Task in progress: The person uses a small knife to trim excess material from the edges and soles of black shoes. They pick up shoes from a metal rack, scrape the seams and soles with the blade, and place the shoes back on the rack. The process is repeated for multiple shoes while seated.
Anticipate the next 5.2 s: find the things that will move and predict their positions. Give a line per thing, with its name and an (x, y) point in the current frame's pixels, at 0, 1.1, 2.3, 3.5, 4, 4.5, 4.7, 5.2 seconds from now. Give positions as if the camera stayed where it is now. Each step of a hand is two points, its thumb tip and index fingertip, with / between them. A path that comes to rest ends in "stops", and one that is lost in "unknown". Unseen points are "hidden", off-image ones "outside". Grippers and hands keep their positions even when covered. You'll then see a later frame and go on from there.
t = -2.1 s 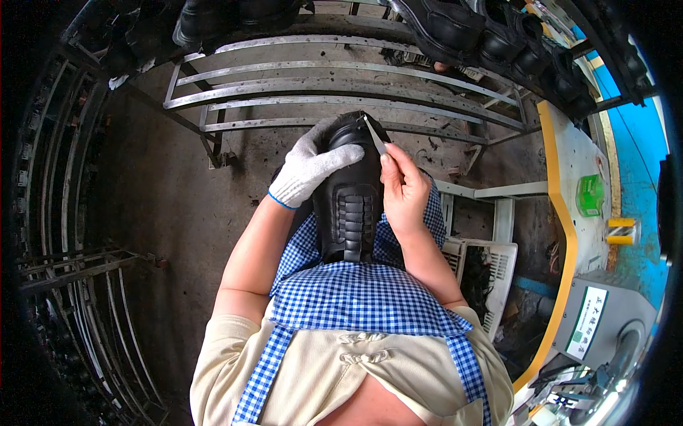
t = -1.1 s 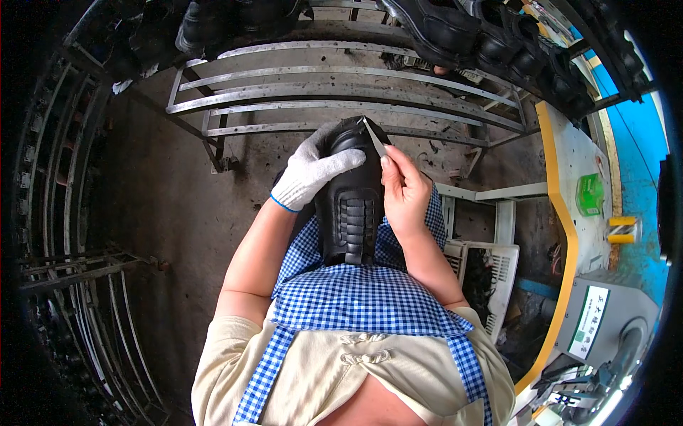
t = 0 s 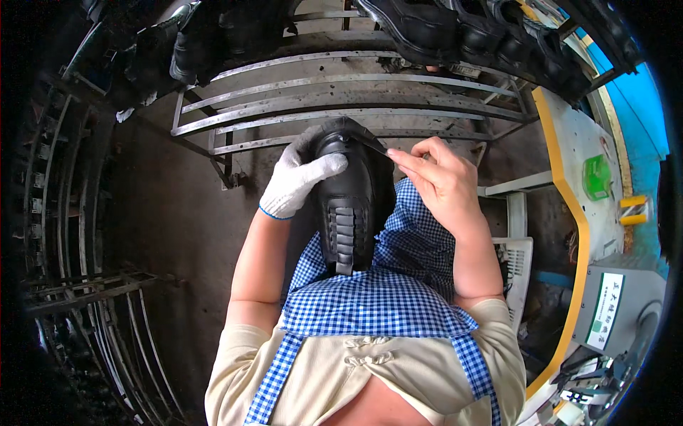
small knife with yellow handle: (380, 150) (397, 151) hidden (395, 52) (367, 14) (357, 22) (345, 30) (349, 38)
black leather shoe: (350, 197) (360, 205) (348, 140) (328, 6) stops
left hand: (343, 161)/(338, 128) (373, 175)/(367, 141) (300, 55)/(304, 46) (330, 69)/(314, 50) (335, 68)/(323, 62) (325, 83)/(320, 69) (326, 81)/(324, 68) (305, 67)/(301, 50)
right hand: (402, 169)/(391, 153) (431, 163)/(413, 152) (386, 202)/(362, 188) (374, 68)/(360, 70) (355, 43)/(362, 30) (336, 51)/(357, 43) (328, 53)/(348, 50) (338, 61)/(356, 57)

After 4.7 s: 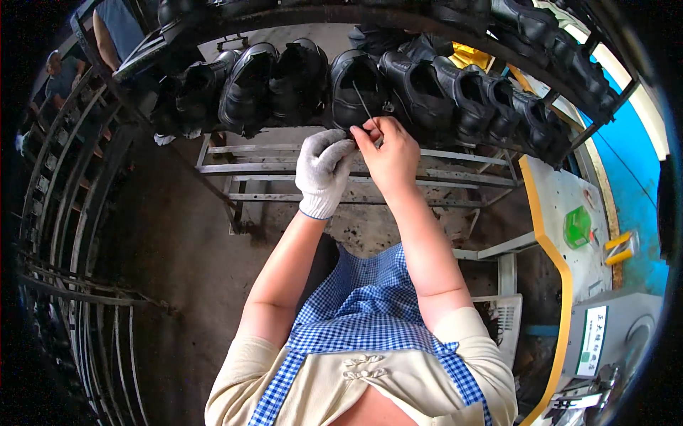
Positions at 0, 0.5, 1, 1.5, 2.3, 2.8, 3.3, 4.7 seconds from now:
small knife with yellow handle: (368, 112) (370, 119) (398, 163) (429, 220) (378, 260) (380, 263) (392, 262) (382, 256)
black leather shoe: (356, 89) (358, 90) (373, 112) (388, 237) (329, 230) (332, 232) (334, 229) (336, 227)
left hand: (348, 153)/(349, 143) (336, 141)/(335, 126) (408, 172)/(398, 156) (376, 207)/(393, 203) (379, 250)/(377, 232) (385, 256)/(385, 240) (375, 252)/(378, 238) (371, 239)/(373, 227)
right hand: (353, 130)/(369, 130) (360, 137)/(374, 136) (404, 190)/(422, 180) (410, 212)/(417, 207) (392, 242)/(386, 229) (393, 253)/(393, 241) (390, 246)/(390, 235) (396, 240)/(382, 230)

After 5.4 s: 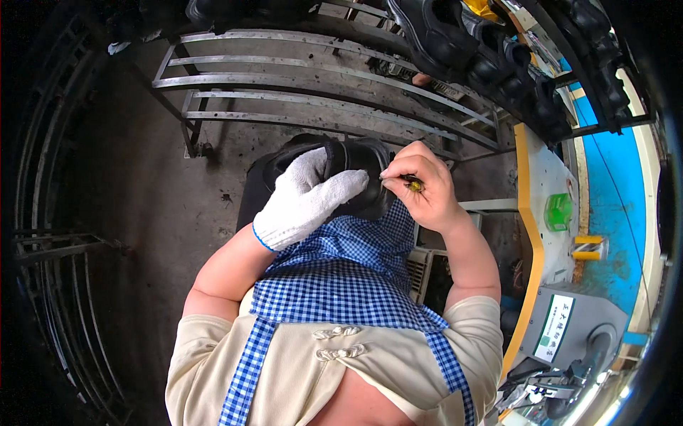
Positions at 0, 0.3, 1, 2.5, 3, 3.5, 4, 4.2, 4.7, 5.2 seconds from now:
small knife with yellow handle: (409, 184) (418, 176) (359, 182) (359, 183) (387, 167) (383, 183) (381, 167) (373, 148) (359, 139) (348, 127)
black leather shoe: (336, 170) (341, 170) (314, 155) (343, 160) (354, 167) (333, 138) (339, 139) (333, 136) (303, 134) (290, 133)
left hand: (361, 177)/(363, 170) (361, 176)/(364, 171) (351, 171)/(352, 158) (350, 154)/(340, 154) (352, 155)/(365, 153) (366, 160)/(363, 146) (333, 138)/(346, 123) (332, 137)/(345, 121) (330, 150)/(326, 124) (322, 138)/(322, 127)
right hand: (384, 182)/(387, 173) (382, 181)/(390, 172) (376, 174)/(370, 160) (359, 203)/(362, 201) (383, 166)/(387, 161) (374, 175)/(398, 160) (394, 185)/(400, 157) (386, 182)/(383, 152) (366, 177)/(366, 147) (353, 168)/(355, 138)

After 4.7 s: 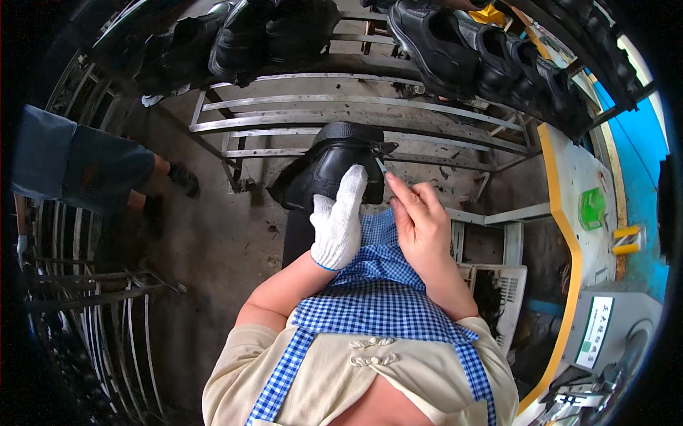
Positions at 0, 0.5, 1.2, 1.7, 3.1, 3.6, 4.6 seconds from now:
small knife with yellow handle: (382, 167) (371, 157) (394, 141) (410, 131) (401, 168) (439, 161) hidden
black leather shoe: (333, 167) (321, 168) (341, 169) (368, 175) (364, 174) (365, 178) (361, 186)
left hand: (359, 180)/(353, 156) (350, 170)/(349, 159) (370, 169)/(374, 158) (370, 172)/(383, 157) (358, 171)/(371, 161) (374, 183)/(382, 170) (387, 201)/(395, 189)
right hand: (393, 201)/(388, 175) (381, 194)/(378, 167) (386, 163)/(403, 150) (404, 149)/(404, 156) (424, 205)/(412, 178) (419, 190)/(433, 173) (406, 193)/(420, 178)

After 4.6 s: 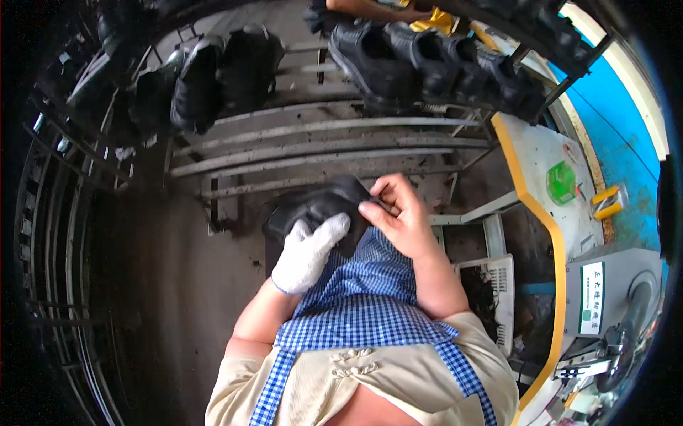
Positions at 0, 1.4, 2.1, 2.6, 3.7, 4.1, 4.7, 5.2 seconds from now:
small knife with yellow handle: hidden (347, 141) hidden hidden (388, 233) (385, 229) hidden hidden
black leather shoe: (320, 211) (307, 62) (303, 69) stops
black leather shoe: (374, 66) (374, 66) (390, 91) (395, 206) (331, 202) (321, 201) (310, 201) (324, 209)
left hand: (342, 221)/(348, 209) (313, 85)/(313, 52) (433, 129)/(417, 108) (396, 191)/(404, 178) (372, 217)/(377, 203) (358, 211)/(364, 202) (356, 268)/(358, 252) (270, 200)/(246, 172)
right hand: (362, 209)/(372, 193) (333, 155)/(314, 162) (394, 166)/(434, 136) (419, 219)/(448, 161) (389, 209)/(381, 194) (382, 218)/(382, 211) (379, 223)/(360, 224) (382, 230)/(365, 230)

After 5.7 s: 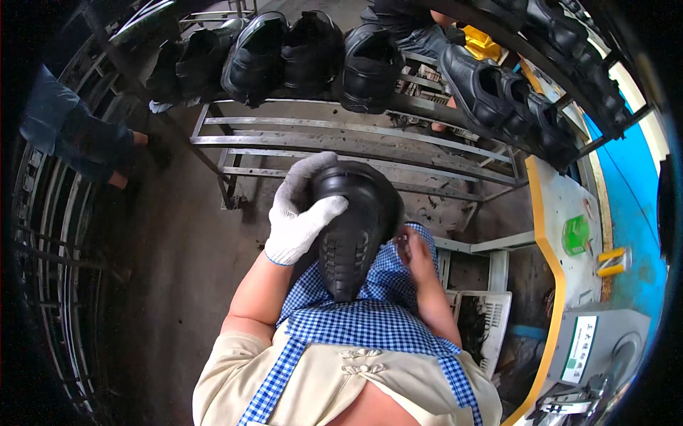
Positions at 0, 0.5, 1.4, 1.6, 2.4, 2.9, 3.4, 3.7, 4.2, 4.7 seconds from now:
small knife with yellow handle: hidden (385, 224) (404, 229) (399, 233) (401, 227) (403, 225) hidden hidden hidden (484, 168)
black leather shoe: (352, 224) (355, 258) (356, 261) (356, 258) (362, 259) (361, 256) (366, 246) (374, 200) (444, 68) (484, 69)
left hand: (345, 205)/(328, 156) (368, 249)/(360, 199) (369, 252)/(361, 202) (371, 249)/(362, 200) (377, 252)/(369, 202) (377, 244)/(367, 200) (368, 223)/(361, 176) (375, 134)/(367, 107) (459, 140)/(472, 113) (493, 120)/(504, 89)
right hand: (405, 240)/(399, 228) (412, 245)/(397, 229) (424, 244)/(416, 228) (427, 250)/(418, 236) (428, 246)/(421, 233) (428, 242)/(420, 230) (397, 258)/(401, 227) (382, 268)/(373, 252) (466, 125)/(431, 123) (471, 167)/(459, 173)

